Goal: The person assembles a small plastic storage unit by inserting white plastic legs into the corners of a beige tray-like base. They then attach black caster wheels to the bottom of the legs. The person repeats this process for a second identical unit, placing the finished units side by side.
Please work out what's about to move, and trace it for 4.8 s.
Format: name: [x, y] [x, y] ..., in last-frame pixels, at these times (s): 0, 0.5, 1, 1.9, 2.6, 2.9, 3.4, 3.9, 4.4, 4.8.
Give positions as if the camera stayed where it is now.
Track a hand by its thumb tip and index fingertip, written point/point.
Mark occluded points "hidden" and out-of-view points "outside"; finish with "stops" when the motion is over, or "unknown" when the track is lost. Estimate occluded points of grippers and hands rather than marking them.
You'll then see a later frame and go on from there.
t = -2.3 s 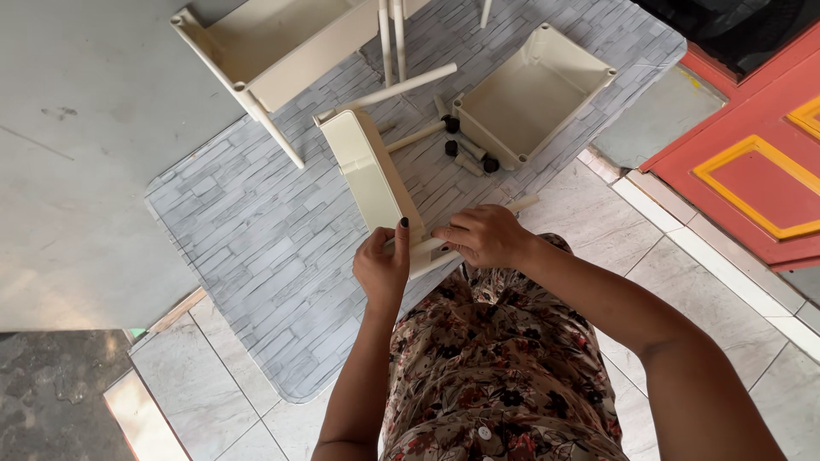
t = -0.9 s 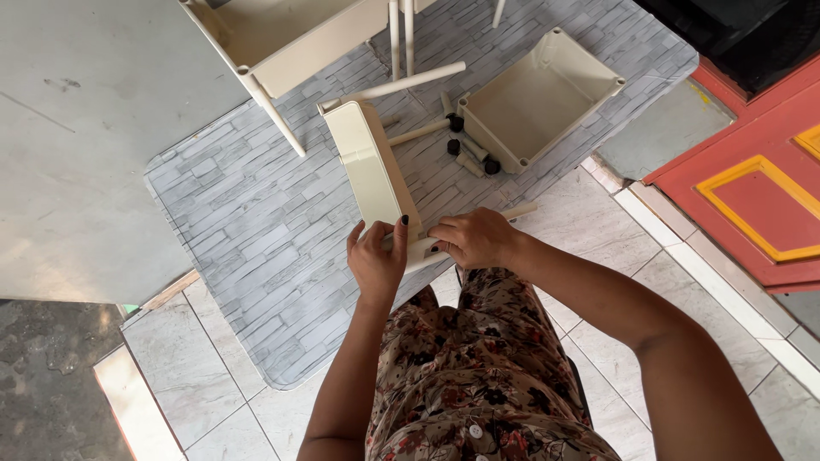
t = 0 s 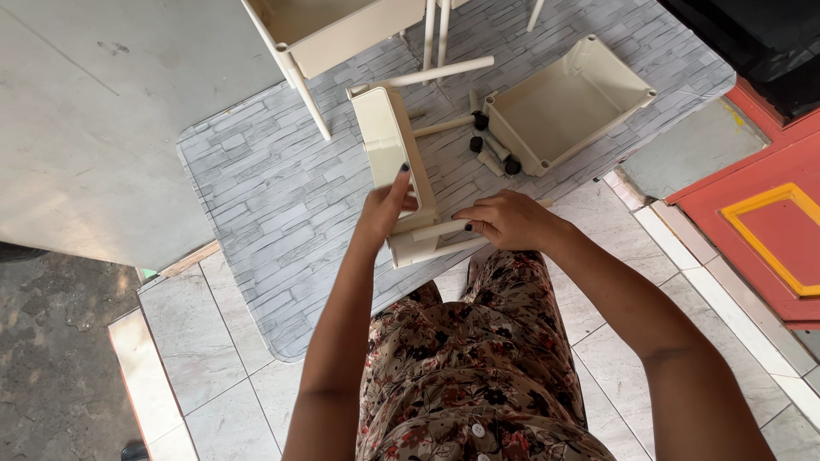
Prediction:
beige plastic tray with white legs: [395, 160] [385, 154] [379, 153] [387, 167] [387, 165] [382, 172] [382, 171] [381, 169] [416, 118] [417, 120]
left hand: [404, 169]/[413, 192] [418, 192]/[412, 198] [421, 229]/[424, 226] [428, 258]/[424, 250] [351, 225]/[368, 207] [369, 193]/[369, 185] [374, 192]/[390, 209] [375, 187]/[383, 193] [402, 167]/[402, 159] [387, 208]/[377, 204]
right hand: [470, 227]/[457, 218] [467, 242]/[453, 232] [449, 250]/[439, 240] [449, 248]/[440, 239] [458, 234]/[462, 225] [475, 195]/[477, 163] [469, 196]/[489, 185] [463, 199]/[478, 188] [546, 124]/[556, 93] [496, 194]/[498, 158]

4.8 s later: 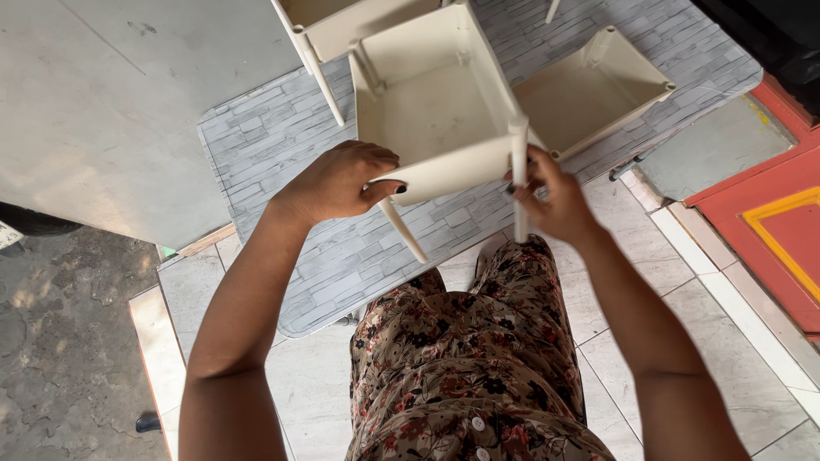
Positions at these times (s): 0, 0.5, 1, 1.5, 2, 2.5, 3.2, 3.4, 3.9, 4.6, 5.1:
beige plastic tray with white legs: [433, 105] [405, 117] [402, 119] [404, 119] [372, 136] [290, 162] [199, 92] [194, 77] [195, 70] [209, 69] [207, 71]
left hand: [399, 193]/[390, 189] [338, 180]/[337, 173] [315, 191]/[308, 150] [441, 247]/[374, 207] [351, 244]/[328, 223] [265, 275]/[243, 262] [164, 182]/[139, 164] [162, 169]/[141, 154] [158, 159]/[136, 141] [169, 156]/[150, 139] [174, 157]/[144, 137]
right hand: [510, 185]/[513, 149] [441, 226]/[444, 205] [496, 153]/[496, 128] [504, 105]/[507, 56] [481, 140]/[478, 122] [414, 166]/[411, 153] [318, 108]/[314, 94] [309, 94]/[304, 80] [304, 89]/[303, 70] [303, 79]/[304, 71] [327, 88]/[330, 77]

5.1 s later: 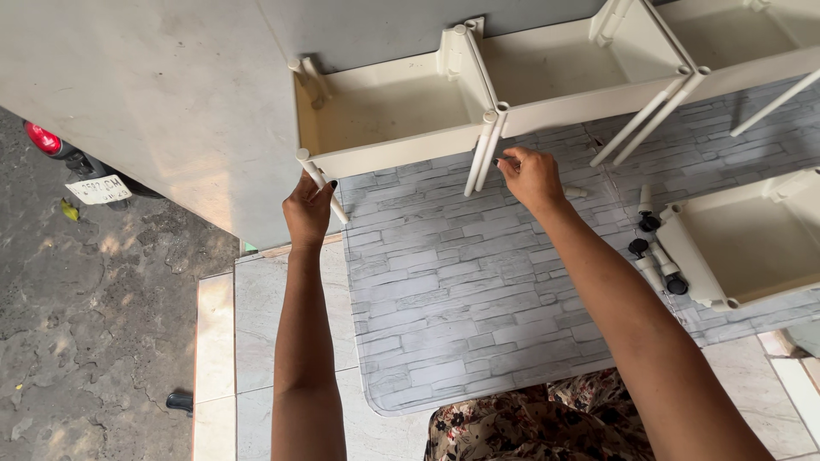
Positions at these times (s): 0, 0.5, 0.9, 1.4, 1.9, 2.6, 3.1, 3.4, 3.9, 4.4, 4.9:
beige plastic tray with white legs: [391, 115] [405, 131] stops
beige plastic tray with white legs: [577, 70] [577, 70] [577, 70] [577, 70] [577, 70] [577, 70] [581, 89] [584, 90] [586, 95] [606, 94] [606, 94]
beige plastic tray with white legs: [750, 38] [750, 38] [750, 38] [750, 38] [748, 58] [778, 56] [788, 58] stops
left hand: [330, 187]/[310, 161] [352, 196]/[283, 173] [486, 202]/[454, 158] [524, 161]/[523, 127] [531, 137]/[554, 118] [530, 134]/[558, 120] [535, 130]/[558, 121] [534, 132]/[558, 123] [537, 139]/[564, 123] [451, 155]/[451, 130] [364, 190]/[330, 159]
right hand: [499, 162]/[505, 151] [538, 177]/[542, 161] [605, 184]/[608, 171] [706, 140]/[697, 145] [722, 94]/[693, 105] [753, 106]/[764, 109] [642, 130]/[658, 113] [663, 128]/[668, 117] [669, 135]/[673, 120] [609, 160]/[613, 155] [511, 173]/[526, 144]

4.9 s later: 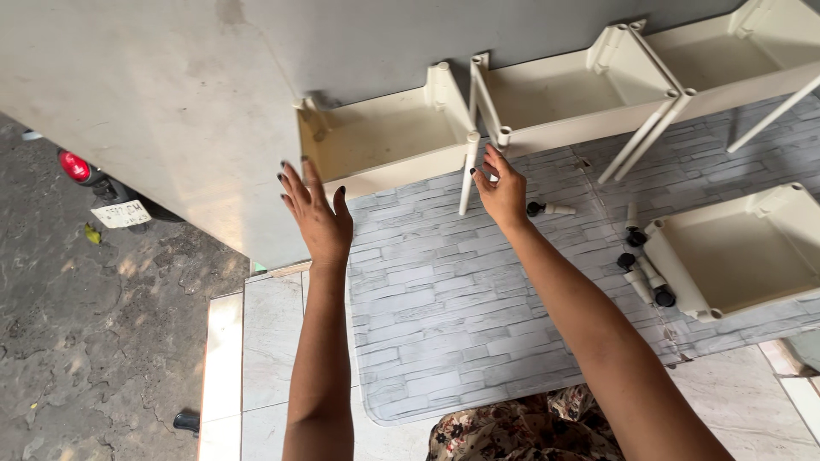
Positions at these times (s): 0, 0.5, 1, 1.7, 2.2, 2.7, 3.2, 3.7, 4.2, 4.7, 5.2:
beige plastic tray without legs: [743, 251] [743, 251] [743, 251] [743, 251] [743, 251] [743, 251] [743, 251] [743, 251] [743, 251] [723, 256] [636, 255]
left hand: [339, 189]/[305, 159] [332, 204]/[282, 176] [340, 204]/[288, 176] [355, 197]/[306, 165] [432, 196]/[405, 156] [492, 202]/[487, 155] [540, 188]/[541, 141] [553, 204]/[555, 156] [564, 338]/[548, 288] [546, 343]/[533, 301] [509, 301]/[483, 270]
right hand: [477, 173]/[488, 146] [457, 179]/[463, 154] [451, 184]/[483, 151] [464, 179]/[488, 146] [495, 189]/[525, 151] [525, 186]/[547, 145] [621, 161]/[657, 133] [659, 176]/[690, 147] [736, 279]/[752, 264] [726, 305]/[773, 290] [648, 305]/[702, 278]

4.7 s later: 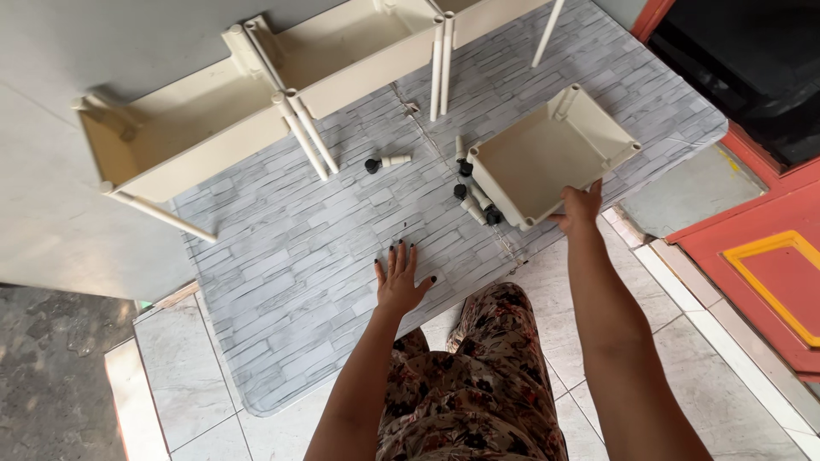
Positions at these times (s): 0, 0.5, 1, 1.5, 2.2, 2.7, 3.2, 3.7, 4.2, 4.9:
beige plastic tray without legs: [551, 154] [464, 177] [378, 240] [368, 237] [359, 233] [351, 225] [350, 219] [354, 225] [350, 224] [316, 237]
black caster wheel with white stem: [469, 204] [469, 204] [469, 204] [469, 204] [469, 204] [469, 204] [469, 204] [465, 190] [449, 220] [412, 241]
left hand: [433, 282]/[412, 248] [363, 257]/[338, 235] [310, 281]/[291, 264] [313, 279]/[289, 262] [364, 286]/[370, 294] [322, 267]/[341, 262] [345, 266]/[352, 264] [348, 273]/[354, 270] [347, 274]/[356, 274] [308, 288]/[313, 283]
right hand: [563, 196]/[598, 170] [488, 218]/[525, 179] [406, 270]/[433, 228] [410, 265]/[413, 242] [408, 277]/[402, 257] [389, 285]/[389, 249] [405, 264]/[396, 247] [469, 210]/[468, 195] [452, 243]/[450, 233] [433, 258]/[423, 250]

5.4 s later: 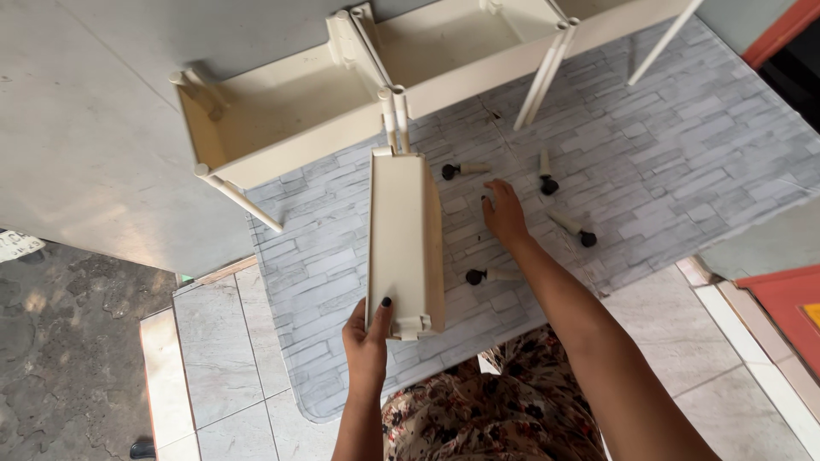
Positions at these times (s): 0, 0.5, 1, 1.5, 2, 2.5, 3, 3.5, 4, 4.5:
beige plastic tray without legs: [404, 243] [401, 241] [409, 249] [417, 245] [419, 244] [427, 255] [431, 272] stops
black caster wheel with white stem: [464, 169] [462, 177] [522, 246] [535, 251] stops
black caster wheel with white stem: [546, 173] [546, 173] [546, 173] [546, 173] [543, 193] [507, 291] [475, 336] [465, 355] [474, 359] [483, 339]
left hand: [386, 303]/[390, 294] [383, 302]/[387, 295] [396, 307]/[402, 304] [406, 305]/[408, 300] [409, 303]/[412, 299] [413, 323]/[392, 292] [396, 343]/[429, 340] [441, 343]/[442, 327] [439, 342]/[440, 327] [416, 333]/[427, 314]
right hand: [486, 200]/[485, 183] [479, 192]/[479, 183] [529, 255]/[532, 243] [547, 217]/[547, 209] [535, 210]/[537, 202] [531, 286]/[524, 284] [502, 316]/[491, 315] [491, 332]/[481, 329] [475, 358]/[472, 333] [492, 339]/[483, 320]

